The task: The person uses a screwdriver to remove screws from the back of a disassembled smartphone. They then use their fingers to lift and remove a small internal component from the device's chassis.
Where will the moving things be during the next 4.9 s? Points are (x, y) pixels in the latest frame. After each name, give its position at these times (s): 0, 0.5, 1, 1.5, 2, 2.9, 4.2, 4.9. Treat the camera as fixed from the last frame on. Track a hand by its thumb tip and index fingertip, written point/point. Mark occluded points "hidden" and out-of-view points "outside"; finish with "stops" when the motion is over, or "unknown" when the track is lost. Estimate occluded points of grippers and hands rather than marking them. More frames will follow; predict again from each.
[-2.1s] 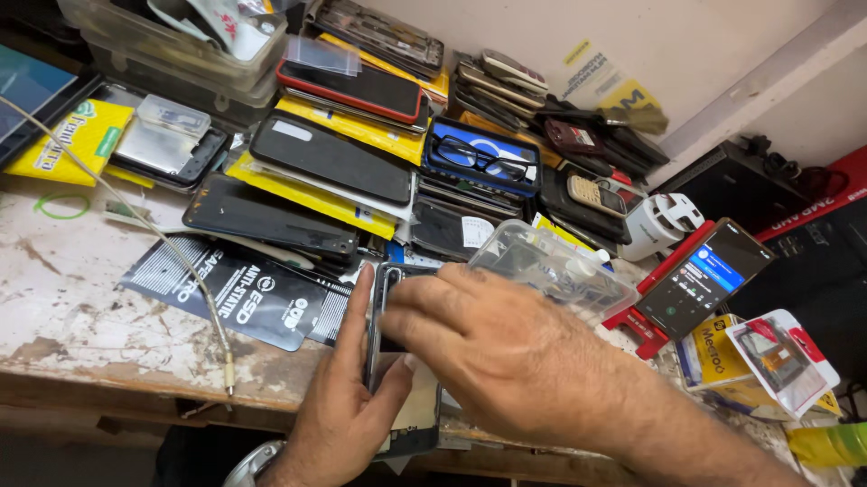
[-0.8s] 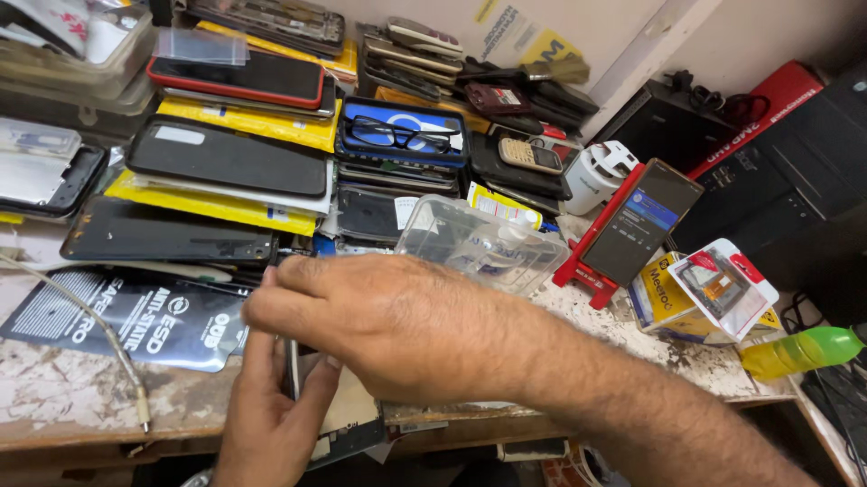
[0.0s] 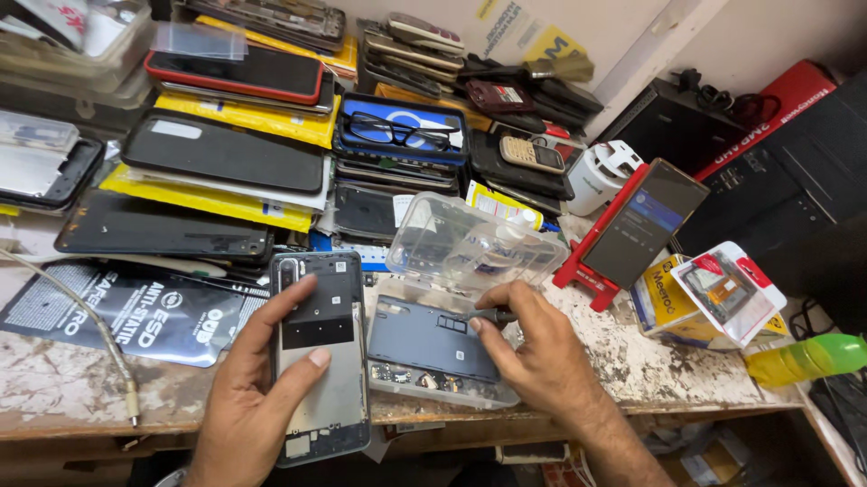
smartphone with back cover removed: (320, 357) (320, 354) (310, 354) (318, 351) (317, 348) (313, 347) (310, 346) (199, 299)
small silver precision screwdriver: (493, 315) (472, 321) (397, 347) (395, 354) (396, 348) (392, 352) (392, 343) (347, 345)
left hand: (321, 357)/(308, 285) (333, 352)/(341, 337) (324, 351)/(338, 336) (331, 350)/(344, 337) (329, 344)/(342, 335) (324, 344)/(338, 335) (312, 337)/(329, 305) (226, 332)/(190, 252)
right hand: (480, 326)/(490, 308) (464, 335)/(477, 312) (398, 364)/(417, 334) (394, 371)/(413, 349) (394, 368)/(418, 349) (392, 372)/(417, 355) (393, 364)/(417, 349) (357, 361)/(361, 344)

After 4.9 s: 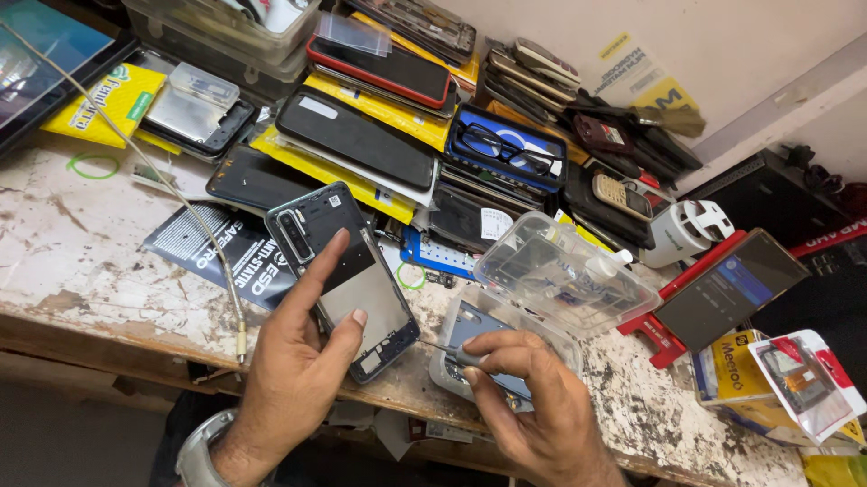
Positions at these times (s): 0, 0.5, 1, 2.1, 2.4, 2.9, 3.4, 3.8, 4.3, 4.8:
smartphone with back cover removed: (344, 281) (337, 281) (323, 279) (347, 297) (351, 299) (352, 299) (337, 284) (336, 278) (335, 280) (346, 285)
small silver precision screwdriver: (470, 360) (449, 353) (438, 352) (452, 316) (453, 319) (443, 325) (464, 334) (455, 350) (436, 350) hidden
left hand: (361, 318)/(346, 236) (354, 317)/(341, 235) (342, 313)/(326, 232) (368, 313)/(372, 302) (371, 315)/(374, 302) (372, 312)/(378, 300) (355, 304)/(358, 251) (353, 305)/(352, 244) (352, 308)/(352, 248) (364, 318)/(360, 255)
right hand: (473, 378)/(489, 364) (456, 374)/(457, 360) (446, 378)/(449, 361) (450, 330)/(480, 311) (450, 333)/(478, 316) (440, 344)/(466, 326) (465, 352)/(490, 336) (458, 369)/(474, 350) (454, 373)/(448, 346) (468, 373)/(463, 343)

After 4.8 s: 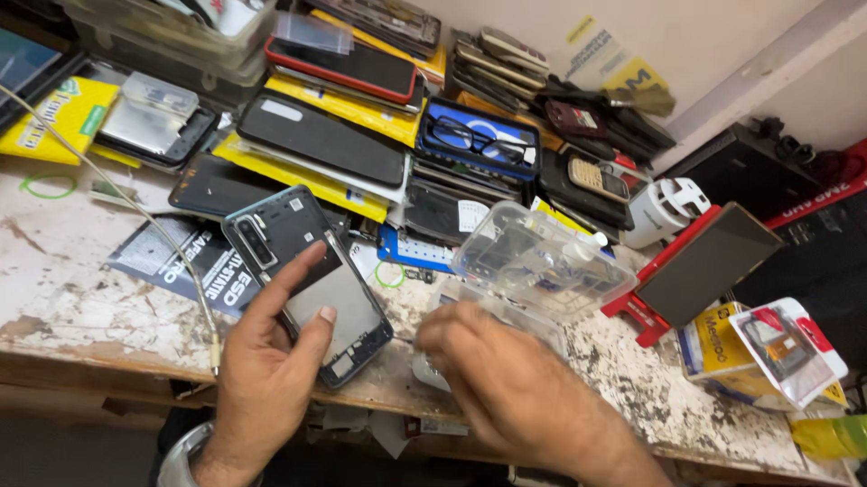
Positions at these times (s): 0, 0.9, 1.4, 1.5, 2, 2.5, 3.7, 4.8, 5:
smartphone with back cover removed: (309, 285) (327, 274) (355, 263) (363, 269) (372, 255) (377, 255) (359, 263) (371, 295) (377, 298)
small silver precision screwdriver: hidden hidden hidden hidden (629, 312) (628, 320) (434, 281) (489, 402) (481, 424)
left hand: (330, 317)/(322, 254) (349, 304)/(337, 240) (376, 297)/(357, 238) (384, 297)/(368, 238) (391, 285)/(374, 228) (393, 286)/(382, 232) (373, 269)/(380, 265) (344, 271)/(396, 229) (365, 278)/(403, 232)
right hand: (434, 363)/(427, 333) (464, 363)/(447, 329) (493, 351)/(478, 322) (497, 345)/(493, 319) (614, 318)/(620, 306) (612, 319)/(621, 311) (433, 305)/(448, 296) (491, 416)/(528, 410) (480, 440)/(518, 435)

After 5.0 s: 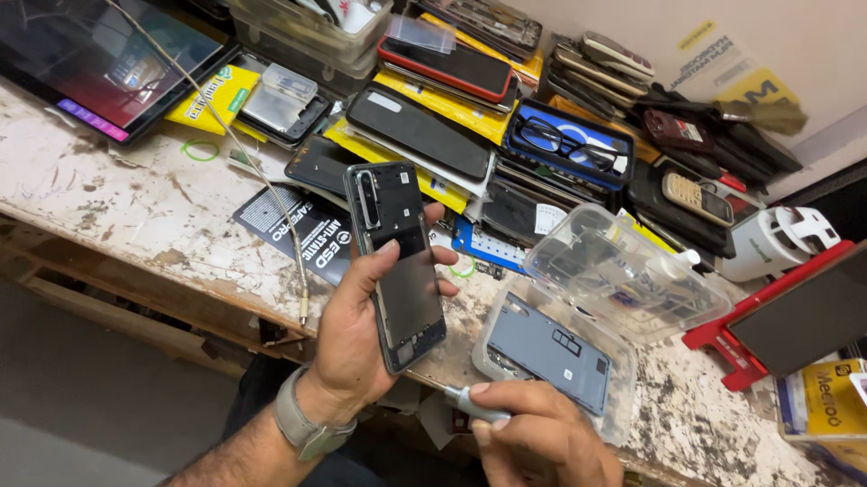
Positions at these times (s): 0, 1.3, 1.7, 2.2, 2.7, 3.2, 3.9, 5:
smartphone with back cover removed: (396, 265) (414, 272) (415, 276) (421, 276) (442, 287) (452, 289) (473, 311) (479, 330)
small silver precision screwdriver: (477, 403) (481, 388) (487, 393) (487, 388) (517, 405) (680, 361) (662, 327) (588, 335)
left hand: (385, 243)/(430, 210) (421, 263)/(424, 204) (423, 269)/(427, 209) (429, 264)/(431, 200) (451, 277)/(451, 217) (426, 247)/(472, 231) (483, 298)/(462, 240) (495, 308)/(504, 306)
right hand: (475, 420)/(509, 420) (489, 392)/(494, 374) (496, 397)/(501, 375) (499, 383)/(508, 365) (508, 422)/(525, 392) (661, 362)/(679, 350) (652, 328)/(667, 318) (586, 346)/(610, 340)

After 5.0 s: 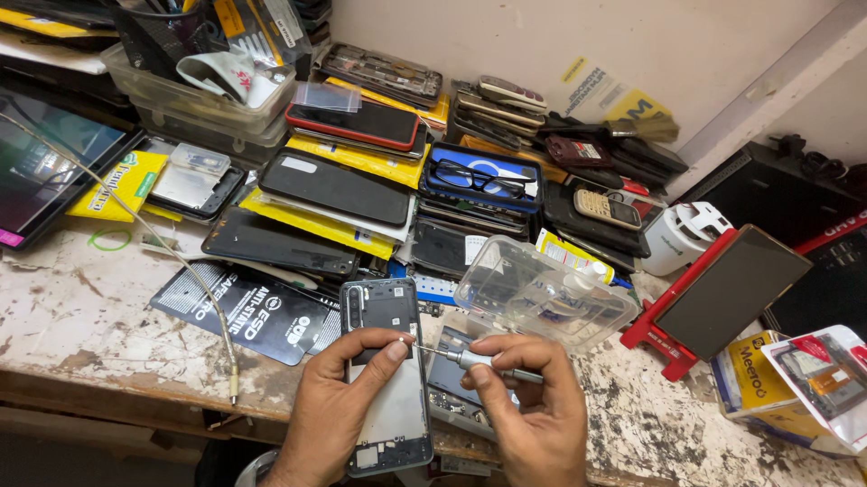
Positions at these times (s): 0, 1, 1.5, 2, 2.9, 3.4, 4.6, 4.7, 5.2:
smartphone with back cover removed: (386, 376) (381, 371) (378, 372) (380, 372) (339, 377) (320, 365) (298, 367) stops
small silver precision screwdriver: (478, 363) (433, 377) (440, 372) (444, 373) (415, 332) (316, 296) (234, 275) hidden hidden
left hand: (397, 352)/(408, 347) (386, 339)/(399, 340) (384, 344)/(395, 344) (385, 344)/(397, 346) (350, 377)/(357, 372) (332, 369)/(338, 357) (309, 369)/(315, 353) stops
right hand: (478, 373)/(496, 363) (418, 388)/(436, 391) (432, 387)/(456, 388) (438, 385)/(459, 388) (421, 352)/(441, 336) (325, 316)/(331, 298) (245, 297)/(223, 266) (253, 304)/(227, 275) (251, 309)/(228, 276)

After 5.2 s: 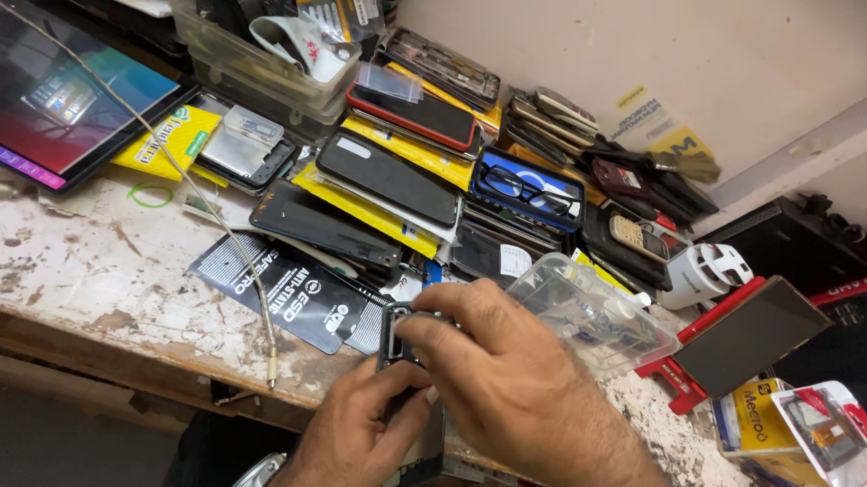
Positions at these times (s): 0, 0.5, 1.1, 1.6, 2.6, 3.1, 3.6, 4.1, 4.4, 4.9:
smartphone with back cover removed: (410, 399) (414, 399) (419, 397) (431, 410) (455, 399) (456, 399) (454, 401) (441, 400) (440, 404) (433, 403)
small silver precision screwdriver: hidden hidden hidden hidden (545, 403) (541, 406) (563, 352) (530, 335) (534, 338) (528, 326)
left hand: (428, 403)/(428, 386) (433, 402)/(434, 386) (437, 399)/(437, 386) (442, 410)/(444, 387) (466, 390)/(470, 384) (469, 390)/(472, 387) (465, 385)/(476, 360) (448, 386)/(465, 358) (448, 390)/(465, 363) (440, 391)/(458, 369)
right hand: (426, 355)/(417, 321) (445, 362)/(430, 326) (446, 346)/(439, 310) (446, 345)/(446, 313) (544, 413)/(572, 396) (543, 416)/(571, 401) (565, 370)/(597, 361) (530, 352)/(558, 341) (529, 360)/(540, 335) (529, 346)/(530, 320)

